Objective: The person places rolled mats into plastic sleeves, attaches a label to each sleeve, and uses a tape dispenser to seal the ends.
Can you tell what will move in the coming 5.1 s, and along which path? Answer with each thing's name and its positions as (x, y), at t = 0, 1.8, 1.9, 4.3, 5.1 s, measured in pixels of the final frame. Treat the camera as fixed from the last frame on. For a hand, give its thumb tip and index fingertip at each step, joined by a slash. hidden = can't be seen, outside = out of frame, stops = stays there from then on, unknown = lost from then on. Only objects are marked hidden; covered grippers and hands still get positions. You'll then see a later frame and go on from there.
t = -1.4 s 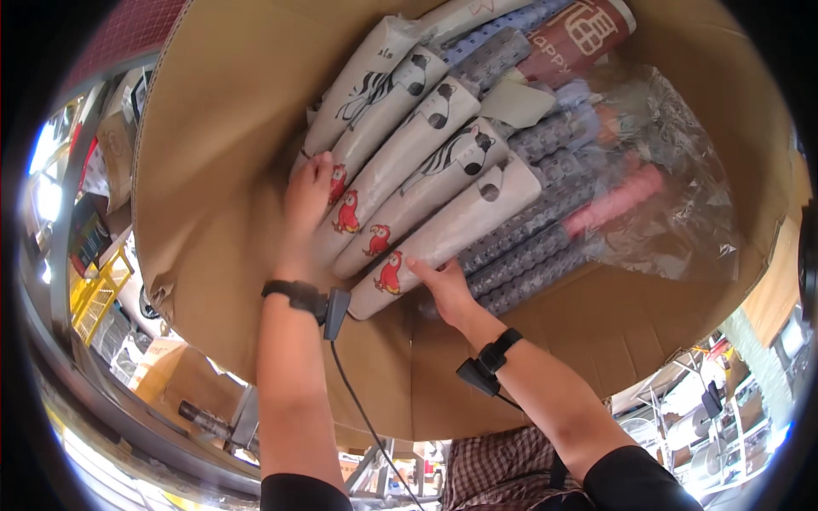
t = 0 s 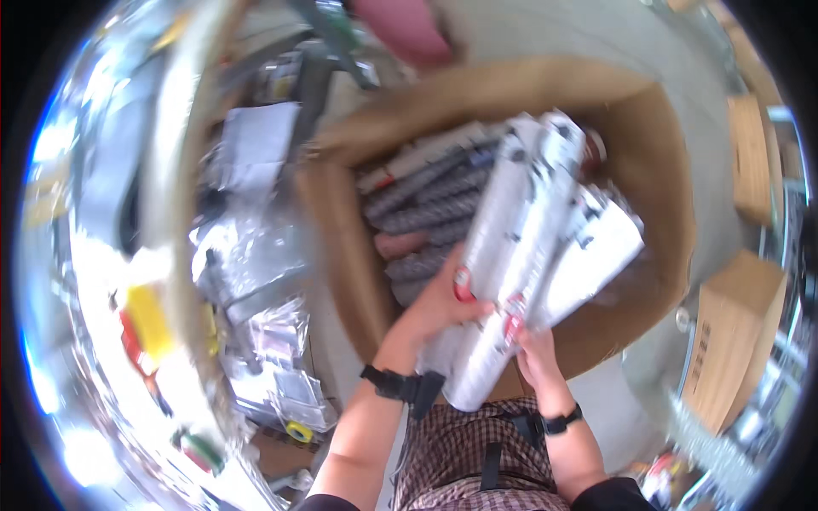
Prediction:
bunch of white printed rolled mats: (530, 255) (208, 462) (211, 465) (193, 462) (193, 462)
black mat: hidden (55, 306) (55, 306) outside outside
left hand: (497, 307)/(473, 245) (234, 475)/(221, 473) (232, 474)/(222, 472) outside outside
right hand: (519, 326)/(515, 295) (263, 485)/(258, 472) (262, 486)/(257, 474) unknown

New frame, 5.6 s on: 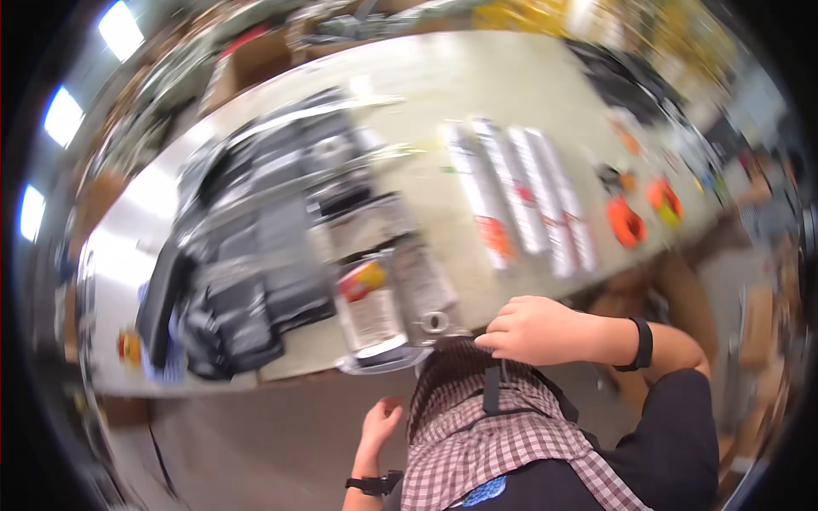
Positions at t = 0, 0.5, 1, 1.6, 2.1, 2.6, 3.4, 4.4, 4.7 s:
white rolled mat with red print: hidden hidden (685, 283) (659, 292) (655, 295) (674, 315) (683, 332) (574, 234) (496, 188)
left hand: (399, 405)/(397, 397) (590, 350)/(589, 342) (667, 312)/(666, 309) (646, 265)/(655, 254) (653, 265)/(660, 255) (646, 263)/(654, 253) (637, 347)/(645, 342) (578, 287)/(552, 270) (510, 201)/(469, 190)
right hand: (501, 356)/(496, 343) (625, 397)/(622, 388) (661, 351)/(657, 346) (652, 319)/(654, 315) (647, 315)/(653, 313) (651, 332)/(642, 334) (662, 382)/(665, 364) (641, 280)/(638, 279) (566, 245)/(571, 210)

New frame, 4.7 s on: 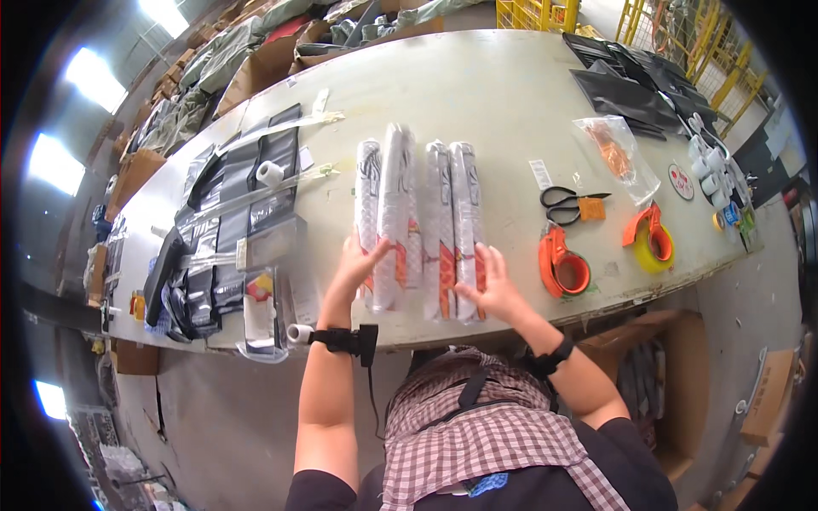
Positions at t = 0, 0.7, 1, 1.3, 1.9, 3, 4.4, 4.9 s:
bunch of white printed rolled mats: (428, 227) (470, 167) (482, 155) (479, 149) stops
white rolled mat with red print: (390, 215) (442, 146) (441, 123) hidden hidden hidden (449, 131) (449, 131)
clear plastic bag: (617, 156) (617, 156) (611, 151) (610, 172) (585, 136) (583, 171) (542, 183) (465, 197)
bunch of orange plastic scrapers: (613, 156) (613, 156) (604, 147) (603, 167) (573, 128) (566, 159) (604, 179) (590, 211)
left hand: (384, 232)/(363, 216) (455, 186)/(433, 155) (463, 162)/(441, 134) (560, 168)/(561, 161) (589, 163)/(590, 153) (604, 208)/(603, 203) (490, 131)/(487, 136) (400, 162)/(404, 166)
right hand: (459, 285)/(483, 242) (482, 219)/(493, 186) (628, 174)/(626, 171) (646, 168)/(649, 175) (604, 154)/(602, 157) (572, 169)/(588, 138) (614, 164)/(608, 160) (596, 198)/(613, 178)

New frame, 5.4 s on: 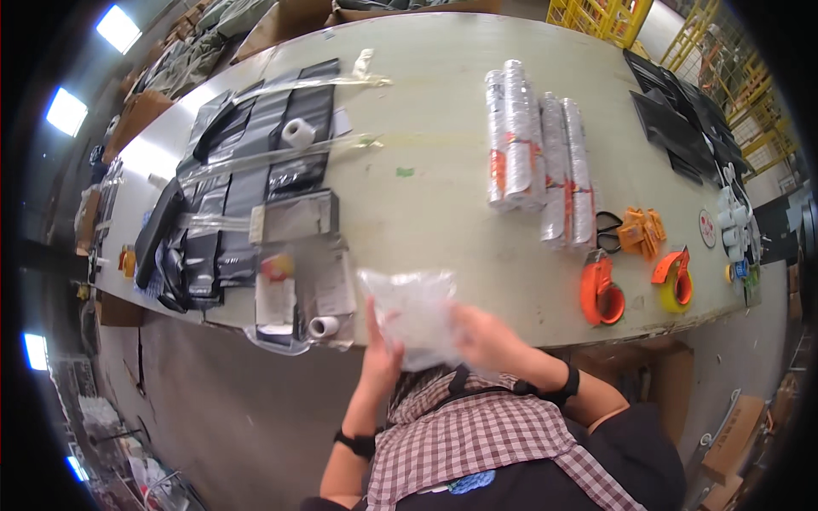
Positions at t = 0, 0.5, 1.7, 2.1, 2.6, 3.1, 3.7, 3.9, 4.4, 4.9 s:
white rolled mat with red print: (518, 132) (518, 132) (463, 175) (480, 175) (490, 209) (561, 308) (505, 310) (491, 298) (457, 271) hidden
clear plastic bag: (412, 314) (325, 465) hidden hidden hidden hidden hidden hidden hidden hidden
dark gray plastic sleeve: (297, 172) (297, 172) (312, 179) (295, 176) (417, 227) (447, 177) (438, 167) (451, 161) (435, 197) (427, 192)
left hand: (403, 337)/(368, 299) (321, 463)/(311, 455) (305, 166)/(304, 161) (267, 196)/(271, 187) (488, 307)/(488, 287) (457, 235)/(478, 217) (445, 221)/(447, 213) (421, 223)/(420, 207) (434, 284)/(436, 283) (405, 290)/(399, 290)
right hand: (451, 341)/(444, 297) (369, 404)/(362, 388) (479, 255)/(471, 215) (492, 253)/(487, 214) (510, 272)/(514, 243) (568, 402)/(578, 358) (534, 374)/(536, 349) (518, 347)/(499, 344) (471, 277)/(480, 282) (533, 243)/(528, 247)

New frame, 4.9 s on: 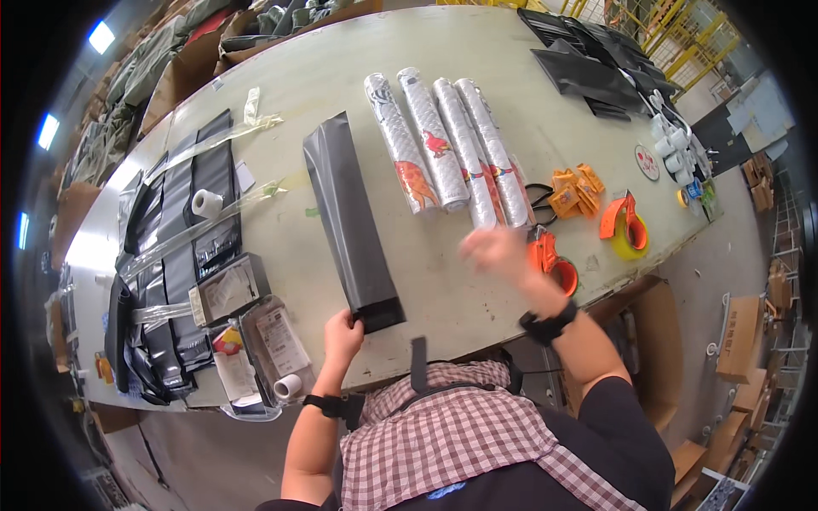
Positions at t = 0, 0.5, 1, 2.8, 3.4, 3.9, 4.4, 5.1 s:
dark gray plastic sleeve: (350, 220) (362, 236) (362, 236) (354, 240) (344, 237) (362, 245) (355, 260) (342, 281)
orange plastic scraper: hidden (589, 202) (450, 347) (406, 318) hidden hidden hidden hidden
left hand: (359, 319)/(354, 320) (338, 335)/(329, 340) (214, 296)/(210, 298) (388, 306)/(384, 305) (381, 304)/(373, 293) (365, 328)/(348, 302) (420, 331)/(416, 329) (372, 334)/(376, 321)
right hand: (471, 242)/(468, 246) (586, 197)/(599, 191) (453, 339)/(457, 337) (412, 318)/(396, 311) (405, 311)/(396, 293) (423, 309)/(428, 308) (422, 310)/(420, 323) (416, 325)/(406, 326)

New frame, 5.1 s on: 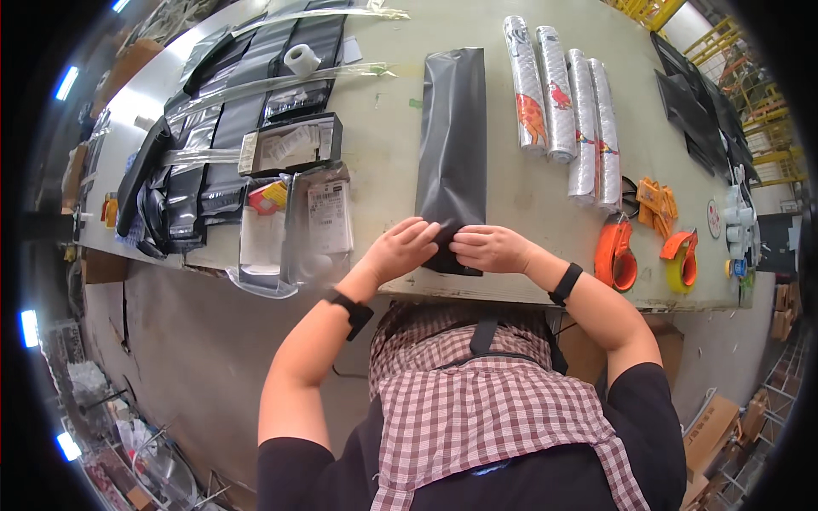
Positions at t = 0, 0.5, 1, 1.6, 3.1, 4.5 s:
dark gray plastic sleeve: (452, 156) (516, 87) (460, 114) (447, 143) stops
white shipping label: (330, 217) hidden hidden (330, 202) (437, 192) (473, 126)
left hand: (425, 245)/(437, 233) (472, 147)/(471, 152) (436, 183)/(424, 180) (348, 209)/(336, 209) (421, 241)/(425, 242) (319, 416)/(314, 414)
right hand: (474, 253)/(464, 249) (551, 166)/(556, 164) (485, 191)/(496, 173) (495, 231)/(494, 209) (438, 186)/(440, 180) (509, 152)/(494, 143)

